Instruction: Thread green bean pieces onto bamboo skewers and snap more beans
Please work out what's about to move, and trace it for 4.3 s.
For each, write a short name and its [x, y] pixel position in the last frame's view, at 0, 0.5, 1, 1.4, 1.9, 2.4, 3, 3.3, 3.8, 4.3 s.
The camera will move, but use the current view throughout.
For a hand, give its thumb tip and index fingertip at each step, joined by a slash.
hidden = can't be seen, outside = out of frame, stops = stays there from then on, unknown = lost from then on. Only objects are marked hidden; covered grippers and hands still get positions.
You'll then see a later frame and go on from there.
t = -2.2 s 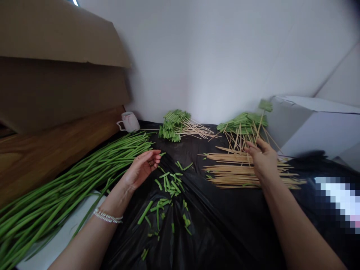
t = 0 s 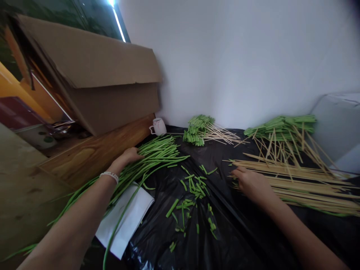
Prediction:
bunch of long green beans: [128, 159] [114, 151] [103, 107] [160, 132] [163, 149] [155, 147] [159, 103] [244, 81] [268, 149] [255, 152]
left hand: [145, 158]/[142, 155] [132, 142]/[125, 140] [121, 102]/[112, 99] [179, 124]/[178, 124] [187, 144]/[185, 145] [169, 143]/[169, 144] [161, 94]/[148, 97] [216, 66]/[215, 64] [202, 141]/[204, 141] [217, 175]/[216, 169]
right hand: [241, 177]/[233, 177] [240, 179]/[233, 178] [239, 178]/[231, 177] [231, 171]/[230, 164] [214, 165]/[216, 148] [201, 165]/[195, 157] [229, 157]/[226, 146] [236, 148]/[240, 142] [260, 138]/[257, 146] [247, 146]/[238, 152]

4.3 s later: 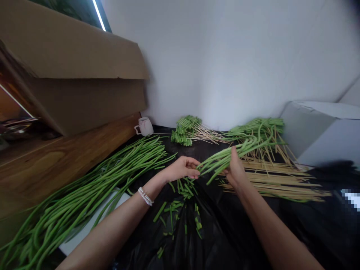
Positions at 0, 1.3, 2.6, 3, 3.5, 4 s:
long green bean: hidden hidden [226, 161] [228, 164] [230, 165] [245, 176]
left hand: [205, 175]/[204, 169] [174, 219]/[177, 214] [196, 168]/[197, 173] [198, 173]/[198, 178] [196, 166]/[196, 170] [180, 153]/[181, 156]
right hand: [232, 146]/[224, 151] [197, 217]/[194, 219] [210, 164]/[207, 164] [206, 166]/[204, 168] [209, 163]/[207, 163] [204, 166]/[204, 170]

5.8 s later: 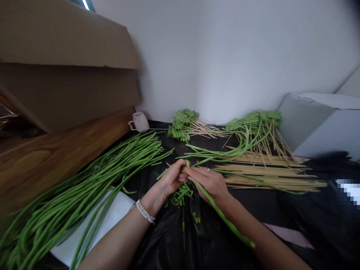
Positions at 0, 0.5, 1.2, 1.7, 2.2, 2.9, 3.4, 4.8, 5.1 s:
long green bean: [218, 211] [233, 186] [228, 159] [224, 155] [226, 156] [233, 161] [231, 164] [220, 165] [218, 166]
left hand: [188, 164]/[186, 167] [183, 162]/[180, 165] [186, 168]/[181, 172] [197, 165]/[195, 176] [199, 170]/[200, 175] [197, 171]/[200, 182] [188, 164]/[182, 170] [200, 166]/[199, 176] [200, 162]/[199, 175]
right hand: [193, 178]/[184, 170] [195, 169]/[191, 163] [205, 158]/[203, 160] [195, 168]/[196, 168] [198, 165]/[199, 168] [196, 167]/[199, 171] [197, 168]/[199, 172] [202, 162]/[205, 167] [201, 162]/[204, 166]

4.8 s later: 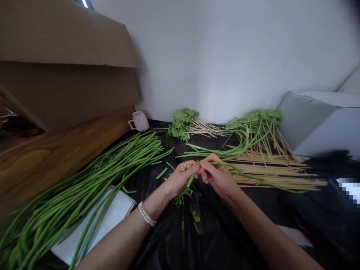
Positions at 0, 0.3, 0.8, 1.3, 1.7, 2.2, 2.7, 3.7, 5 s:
long green bean: [219, 164] [218, 165] [215, 163] [209, 167] [208, 166] [203, 165] [202, 161] [202, 167] hidden
left hand: [200, 165]/[199, 175] [200, 161]/[199, 174] [199, 168]/[198, 173] [197, 173]/[197, 177] [196, 169]/[192, 175] [204, 172]/[201, 170] [199, 170]/[198, 176] [184, 164]/[178, 170] [193, 165]/[196, 162]
right hand: [202, 161]/[205, 166] [200, 161]/[204, 165] [199, 161]/[204, 165] [195, 169]/[198, 171] [199, 165]/[202, 169] [185, 182]/[194, 191] [198, 163]/[200, 169] [198, 166]/[200, 173] [204, 168]/[201, 168]

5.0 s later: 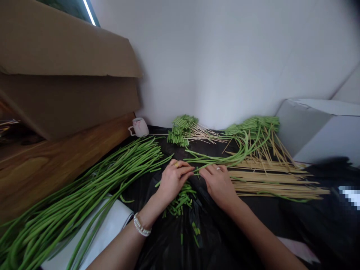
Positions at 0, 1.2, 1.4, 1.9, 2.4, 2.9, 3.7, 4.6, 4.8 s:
long green bean: [222, 168] [219, 163] [227, 173] [229, 184] [210, 167] [212, 170] [200, 175] [190, 177] [188, 179]
left hand: [193, 173]/[196, 169] [198, 182]/[198, 184] [195, 174]/[194, 176] [193, 168]/[191, 174] [195, 171]/[199, 182] [190, 166]/[189, 174] [196, 173]/[197, 181] [187, 163]/[188, 175] [188, 165]/[192, 176]
right hand: [204, 175]/[201, 176] [202, 168]/[203, 171] [201, 170]/[203, 174] [193, 179]/[194, 180] [204, 168]/[205, 171] [202, 170]/[202, 171] [205, 168]/[206, 169] [193, 179]/[192, 179] [193, 180]/[189, 177]

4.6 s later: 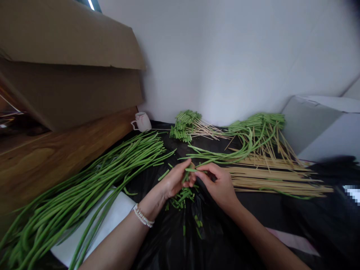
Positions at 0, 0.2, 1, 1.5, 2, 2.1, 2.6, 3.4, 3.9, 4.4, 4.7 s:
left hand: [189, 158]/[191, 169] [191, 160]/[195, 170] [183, 156]/[184, 161] [202, 173]/[203, 178] [198, 165]/[195, 170] [195, 162]/[192, 167] [192, 162]/[191, 168] [193, 171]/[193, 175] [184, 164]/[183, 168] [196, 171]/[200, 171] [197, 171]/[199, 170]
right hand: [196, 173]/[195, 173] [196, 174]/[192, 171] [212, 161]/[212, 162] [208, 163]/[215, 161] [209, 162]/[211, 162] [206, 164]/[209, 164] [200, 168]/[201, 171] [202, 165]/[202, 169] [201, 166]/[200, 169] [200, 167]/[202, 173] [209, 161]/[208, 163]

